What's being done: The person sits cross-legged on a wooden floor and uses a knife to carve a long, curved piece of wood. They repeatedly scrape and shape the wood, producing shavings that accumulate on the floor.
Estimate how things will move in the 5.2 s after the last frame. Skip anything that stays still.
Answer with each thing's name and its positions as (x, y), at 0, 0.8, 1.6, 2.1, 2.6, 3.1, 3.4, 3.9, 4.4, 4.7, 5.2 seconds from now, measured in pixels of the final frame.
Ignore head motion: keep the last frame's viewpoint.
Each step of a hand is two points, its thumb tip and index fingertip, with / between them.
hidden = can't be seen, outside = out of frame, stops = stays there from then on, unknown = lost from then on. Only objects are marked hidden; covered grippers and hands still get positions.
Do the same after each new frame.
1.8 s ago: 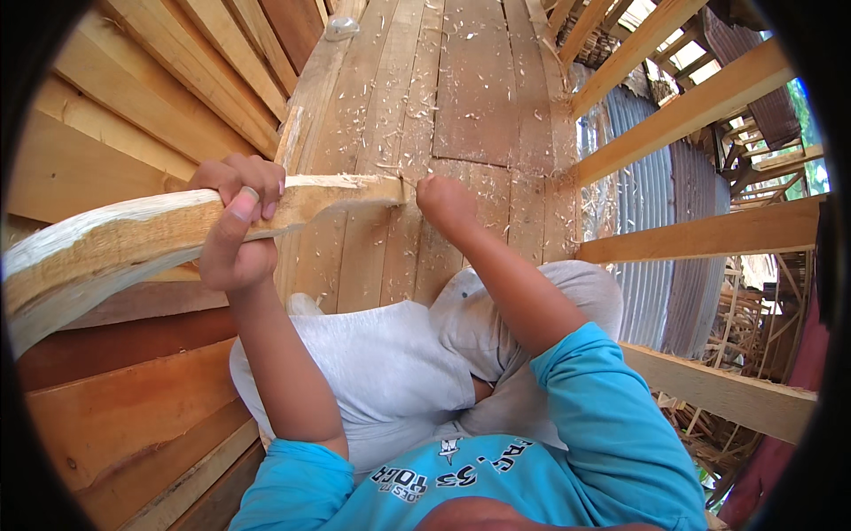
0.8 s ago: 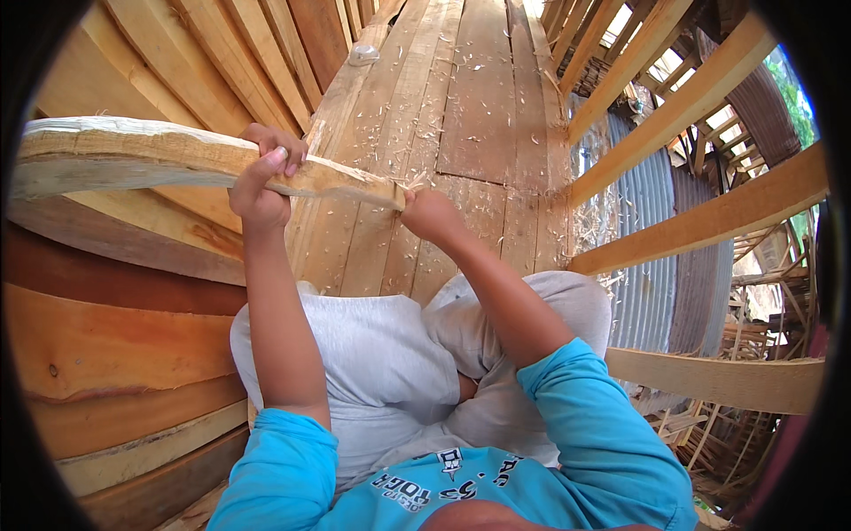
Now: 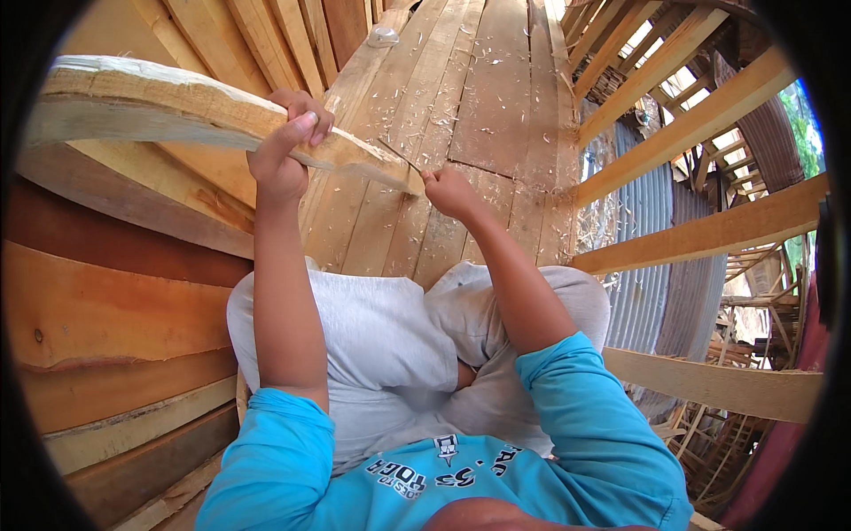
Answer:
long curved piece of wood: (229, 118) (240, 110) (193, 98) (228, 124) (236, 132) (259, 116) (266, 122) (271, 125) (258, 129) stops
knife with dark handle: (407, 162) (401, 149) (404, 170) (415, 180) (425, 162) (431, 172) (408, 166) (439, 175) (415, 174) (430, 178) (429, 180)
left hand: (309, 118)/(296, 124) (310, 108)/(296, 113) (310, 103)/(300, 107) (304, 121)/(292, 124) (295, 132)/(284, 135) (307, 115)/(293, 122) (301, 125)/(283, 132) (305, 128)/(288, 132) (296, 122)/(285, 128) stops
right hand: (435, 186)/(443, 192) (418, 166)/(423, 184) (420, 174)/(425, 186) (435, 183)/(439, 201) (433, 179)/(429, 198) (438, 161)/(436, 186) (427, 159)/(425, 190) (448, 166)/(447, 184) (435, 175)/(433, 188) (441, 181)/(440, 190) (439, 184)/(437, 192)

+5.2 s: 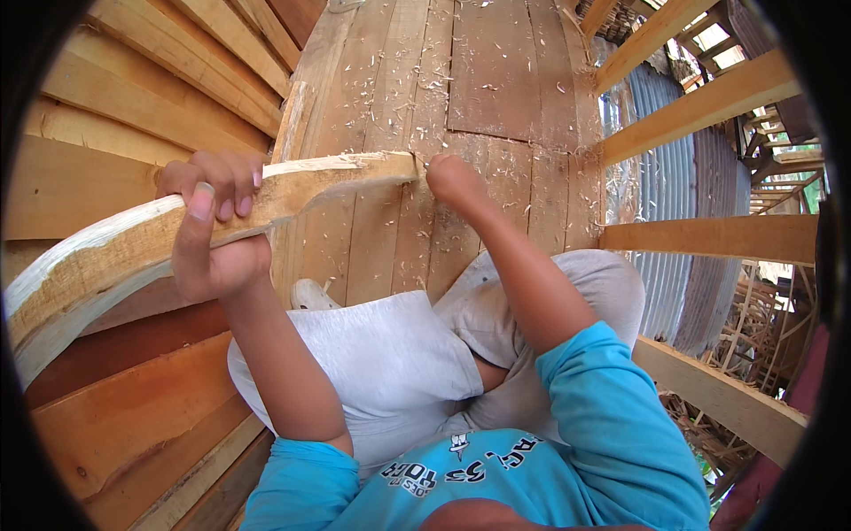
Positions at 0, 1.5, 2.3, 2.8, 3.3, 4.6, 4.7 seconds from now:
long curved piece of wood: (166, 232) (167, 234) (164, 231) (152, 254) (141, 263) (141, 197) (142, 194)
knife with dark handle: (419, 162) (381, 164) (413, 158) (407, 157) (421, 155) (436, 142) (431, 144)
left hand: (200, 201)/(195, 205) (187, 194)/(190, 206) (200, 189)/(193, 199) (230, 206)/(212, 213) (256, 248)/(233, 229) (205, 177)/(203, 177) (205, 177)/(203, 176)
right hand: (432, 165)/(432, 173) (399, 154)/(412, 180) (425, 172)/(433, 171) (421, 170)/(427, 164) (433, 179)/(440, 175) (437, 167)/(441, 166) (433, 169)/(437, 169)

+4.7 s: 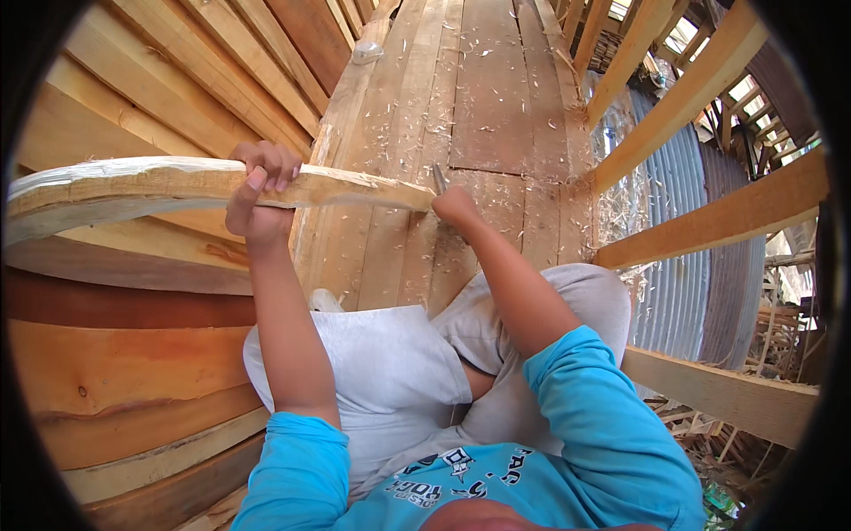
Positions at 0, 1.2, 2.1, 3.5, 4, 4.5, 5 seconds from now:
long curved piece of wood: (210, 182) (229, 172) (205, 185) (234, 192) (230, 194) (237, 197) (204, 187)
knife with dark handle: (440, 182) (455, 133) (460, 151) (425, 175) (414, 178) (418, 178) (414, 168)
left hand: (256, 177)/(254, 179) (252, 160)/(253, 168) (232, 166)/(237, 179) (274, 183)/(270, 184) (276, 181)/(269, 181) (289, 186)/(277, 188) (312, 178)/(300, 175)
right hand: (441, 203)/(446, 204) (446, 164)/(453, 165) (464, 170)/(468, 165) (446, 169)/(453, 194) (438, 176)/(442, 193) stops

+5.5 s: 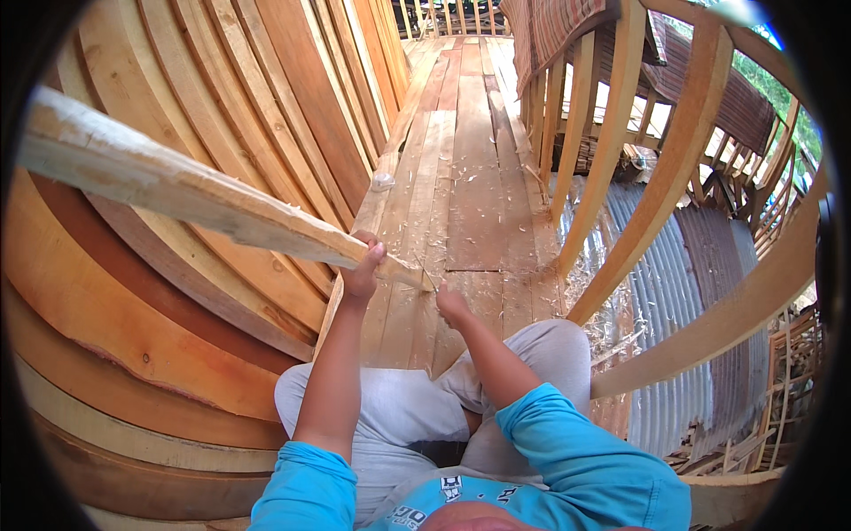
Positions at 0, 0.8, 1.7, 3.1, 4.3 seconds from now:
long curved piece of wood: (266, 223) (300, 165) (293, 258) (305, 254) (355, 245)
knife with dark handle: (431, 281) (441, 276) (442, 253) (415, 292) (470, 251)
left hand: (383, 247)/(374, 251) (386, 223)/(378, 225) (333, 252)/(328, 258) (321, 249)/(318, 253) (379, 245)/(376, 250)
right hand: (443, 283)/(441, 306) (452, 288)/(455, 296) (442, 265)/(441, 270) (427, 288)/(433, 307) (472, 238)/(472, 266)

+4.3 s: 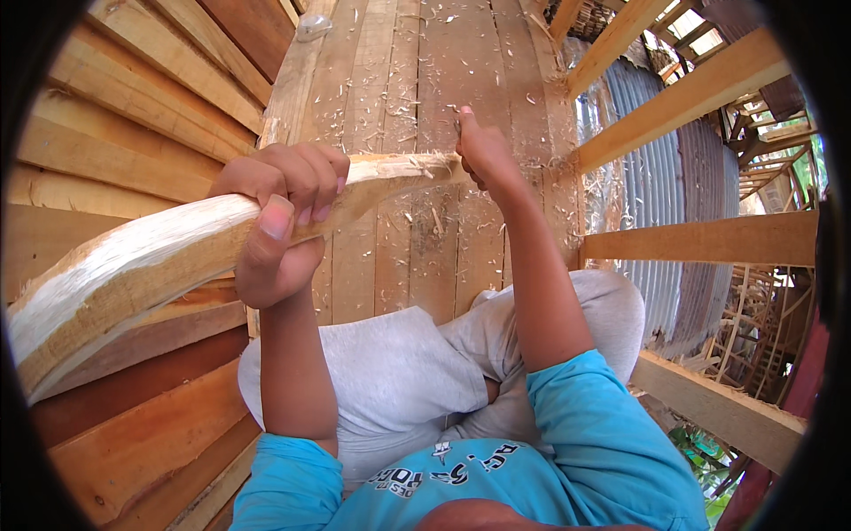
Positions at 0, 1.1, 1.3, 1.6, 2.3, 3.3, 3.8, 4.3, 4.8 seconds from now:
long curved piece of wood: (219, 236) (192, 245) (200, 254) (202, 247) stops
knife with dark handle: (460, 133) (416, 148) (410, 145) (412, 151) (403, 143) (398, 143) (397, 140) (397, 142) (418, 148)
left hand: (284, 221)/(280, 218) (244, 236)/(235, 230) (254, 257)/(239, 245) (254, 255)/(238, 243) (248, 250)/(232, 241) (249, 247)/(233, 240) (254, 244)/(236, 237) (249, 244)/(233, 235) (254, 239)/(240, 234)
right hand: (465, 112)/(463, 156) (434, 153)/(438, 171) (437, 155)/(441, 171) (430, 149)/(432, 169) (427, 148)/(429, 168) (435, 144)/(442, 170) (434, 145)/(438, 167) (436, 143)/(443, 167) (435, 142)/(438, 163)

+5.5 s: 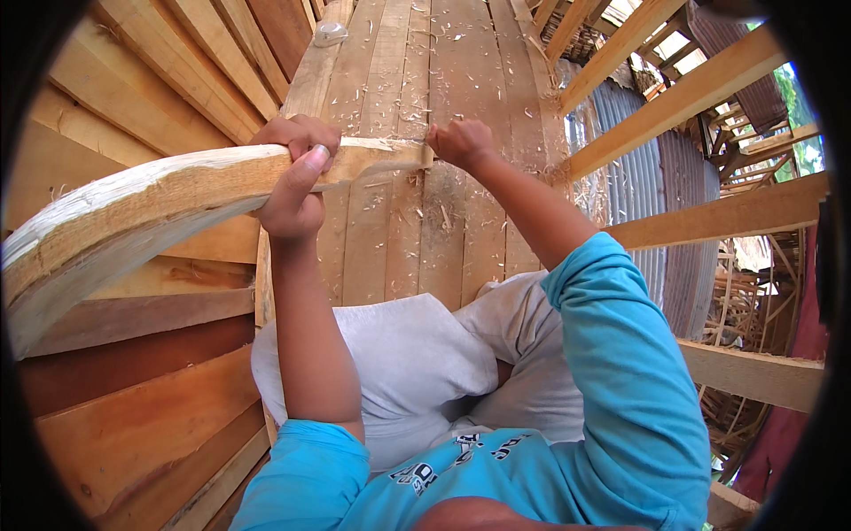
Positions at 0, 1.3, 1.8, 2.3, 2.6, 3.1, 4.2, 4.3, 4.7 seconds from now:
long curved piece of wood: (233, 179) (258, 186) (250, 190) (232, 194) (231, 192) (248, 188) (230, 200) (235, 192) (227, 190)
knife with dark handle: (428, 130) (449, 165) (461, 108) (485, 151) (504, 145) (504, 145) (504, 145) (504, 145) (491, 145)
left hand: (317, 161)/(300, 163) (325, 181)/(305, 181) (324, 182)/(303, 180) (326, 179)/(306, 179) (326, 178)/(306, 180) (320, 182)/(303, 181) (322, 185)/(303, 183) (328, 180)/(308, 180) (334, 177)/(315, 179)
right hand: (435, 128)/(453, 145) (441, 146)/(453, 166) (477, 119)/(490, 137) (483, 140)/(495, 143) (712, 350)/(710, 335) (714, 367)/(734, 415) (574, 84)/(566, 110) (502, 111)/(513, 131) (478, 163)/(491, 167)

